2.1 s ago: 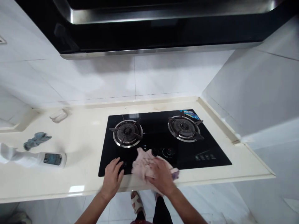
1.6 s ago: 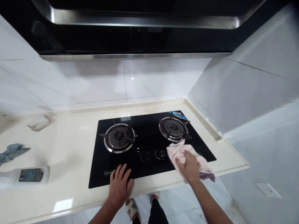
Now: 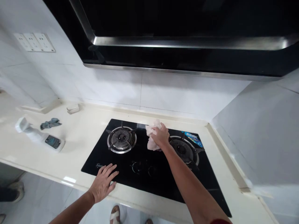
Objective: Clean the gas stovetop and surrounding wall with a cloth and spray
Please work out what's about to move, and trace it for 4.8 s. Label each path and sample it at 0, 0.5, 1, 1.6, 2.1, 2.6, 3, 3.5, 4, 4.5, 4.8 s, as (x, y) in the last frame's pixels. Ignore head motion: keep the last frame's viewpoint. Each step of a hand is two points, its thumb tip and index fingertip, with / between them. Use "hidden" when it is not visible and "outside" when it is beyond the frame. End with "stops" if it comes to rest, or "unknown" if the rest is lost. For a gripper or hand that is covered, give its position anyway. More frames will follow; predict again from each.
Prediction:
pale pink cloth with purple print: (154, 135) (150, 150) (165, 163) (221, 187) (205, 201) (239, 210) (217, 189) outside (168, 201) (156, 213) (169, 213)
left hand: (114, 180)/(119, 173) (114, 180)/(119, 173) (115, 179)/(119, 171) (114, 179)/(119, 171) (115, 179)/(119, 170) (115, 178)/(118, 169) (160, 205)/(168, 200) (187, 203)/(192, 195) (168, 197)/(173, 188) (157, 213)/(151, 207) (157, 203)/(151, 209)
right hand: (153, 135)/(153, 129) (150, 154)/(147, 147) (171, 168)/(166, 162) (225, 175)/(225, 170) (198, 186)/(200, 175) (237, 187)/(238, 178) (215, 176)/(216, 169) outside/(272, 217) (157, 212)/(159, 194) outside/(157, 200) outside/(184, 216)

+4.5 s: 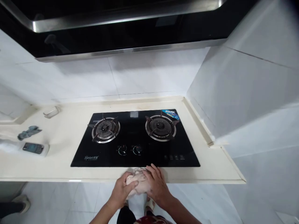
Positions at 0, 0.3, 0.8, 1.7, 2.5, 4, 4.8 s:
pale pink cloth with purple print: (140, 182) (147, 178) (147, 169) (123, 171) (187, 175) (66, 187) (92, 158)
left hand: (137, 181)/(134, 178) (132, 173)/(130, 179) (117, 167)/(118, 169) (113, 184)/(114, 176) (171, 189)/(174, 183) (53, 175)/(60, 176) (71, 172)/(75, 165)
right hand: (146, 190)/(142, 172) (166, 183)/(161, 177) (164, 153)/(162, 150) (122, 179)/(122, 165) (187, 170)/(197, 161) (79, 168)/(82, 167) (103, 158)/(110, 148)

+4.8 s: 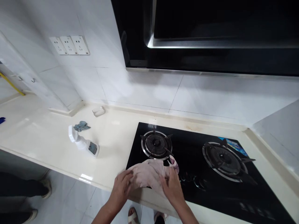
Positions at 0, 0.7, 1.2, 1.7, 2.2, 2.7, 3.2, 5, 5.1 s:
pale pink cloth with purple print: (149, 174) (127, 181) (160, 168) (187, 166) (196, 163) (194, 158) hidden (214, 180) (222, 190)
left hand: (130, 183)/(133, 176) (116, 180)/(117, 175) (126, 173)/(128, 168) stops
right hand: (161, 176)/(167, 166) (138, 179)/(133, 172) (155, 181)/(153, 170) (195, 166)/(188, 151) (176, 162)/(172, 161) (184, 154)/(180, 150) unknown

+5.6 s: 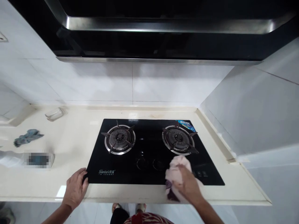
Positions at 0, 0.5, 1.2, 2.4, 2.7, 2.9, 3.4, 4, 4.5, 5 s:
pale pink cloth with purple print: (178, 176) (156, 181) (150, 188) (146, 142) (150, 149) (163, 158) (211, 179) (154, 180) (80, 193) (141, 189)
left hand: (87, 179)/(87, 173) (86, 179)/(87, 173) (87, 179)/(87, 173) (86, 180)/(87, 174) (86, 179)/(87, 174) (86, 179)/(87, 174) (87, 179)/(87, 173) (87, 179)/(88, 173) (75, 177)/(81, 174) (51, 180)/(55, 177)
right hand: (175, 180)/(176, 167) (150, 187)/(149, 179) (142, 170)/(148, 154) (146, 142)/(149, 132) (151, 150)/(152, 142) (162, 151)/(163, 147) (210, 169)/(213, 168) (146, 187)/(153, 178) (75, 205)/(81, 190) (153, 189)/(163, 182)

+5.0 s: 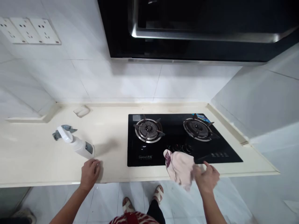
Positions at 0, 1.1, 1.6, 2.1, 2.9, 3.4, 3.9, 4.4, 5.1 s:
pale pink cloth with purple print: (180, 167) (142, 165) (128, 154) (121, 123) (121, 128) (113, 148) (114, 154) (104, 154) (111, 123)
white spray bottle: (78, 144) (78, 144) (78, 144) (78, 144) (78, 144) (78, 144) (60, 142) (54, 137) (54, 137)
left hand: (99, 165)/(99, 163) (99, 166)/(100, 165) (100, 167)/(100, 166) (99, 167)/(100, 165) (99, 167)/(100, 164) (95, 161)/(84, 163) (76, 147)/(68, 148) (113, 157)/(110, 147) (115, 121)/(114, 116)
right hand: (194, 163)/(197, 160) (145, 165)/(142, 155) (128, 157)/(123, 150) (123, 119)/(123, 115) (124, 126)/(119, 121) (112, 156)/(105, 149) (116, 161)/(107, 155) (112, 161)/(108, 152) (121, 153)/(116, 144)

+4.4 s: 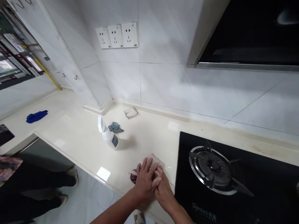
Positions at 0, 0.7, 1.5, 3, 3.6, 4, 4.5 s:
pale pink cloth with purple print: (147, 170) (157, 132) (109, 173) outside outside outside outside
left hand: (158, 181)/(155, 165) (163, 132)/(162, 126) (110, 176)/(107, 167) outside outside (170, 195)/(167, 186) (172, 198)/(166, 186)
right hand: (154, 183)/(152, 169) (164, 176)/(162, 164) (165, 178)/(164, 166) outside outside outside outside

